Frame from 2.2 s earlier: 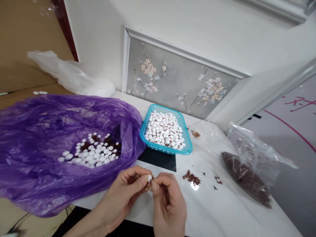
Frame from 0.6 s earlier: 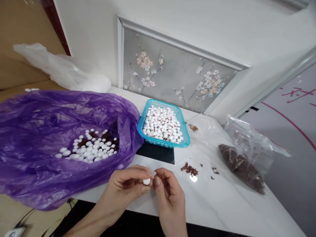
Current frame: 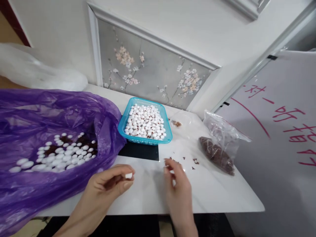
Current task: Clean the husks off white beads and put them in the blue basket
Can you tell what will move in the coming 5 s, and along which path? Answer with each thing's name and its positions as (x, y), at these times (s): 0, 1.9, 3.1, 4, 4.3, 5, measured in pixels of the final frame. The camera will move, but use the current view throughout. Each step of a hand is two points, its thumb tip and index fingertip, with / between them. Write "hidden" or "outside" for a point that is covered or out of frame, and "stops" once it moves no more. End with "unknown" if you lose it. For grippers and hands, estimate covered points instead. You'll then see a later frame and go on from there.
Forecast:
left hand: (131, 182)/(130, 173) (51, 157)/(65, 153) (129, 174)/(131, 169) (130, 175)/(132, 175) (130, 176)/(132, 175) (130, 180)/(131, 178)

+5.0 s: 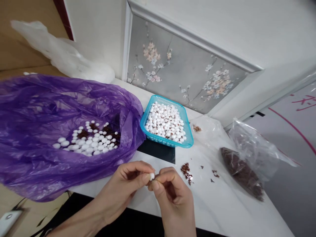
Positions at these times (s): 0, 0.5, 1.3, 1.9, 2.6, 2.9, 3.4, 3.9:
left hand: (151, 175)/(151, 174) (154, 179)/(155, 181) (152, 187)/(158, 180) (151, 183)/(159, 181) (155, 185)/(156, 181) (155, 188)/(155, 187) (154, 186)/(155, 180) (152, 181)/(152, 178)

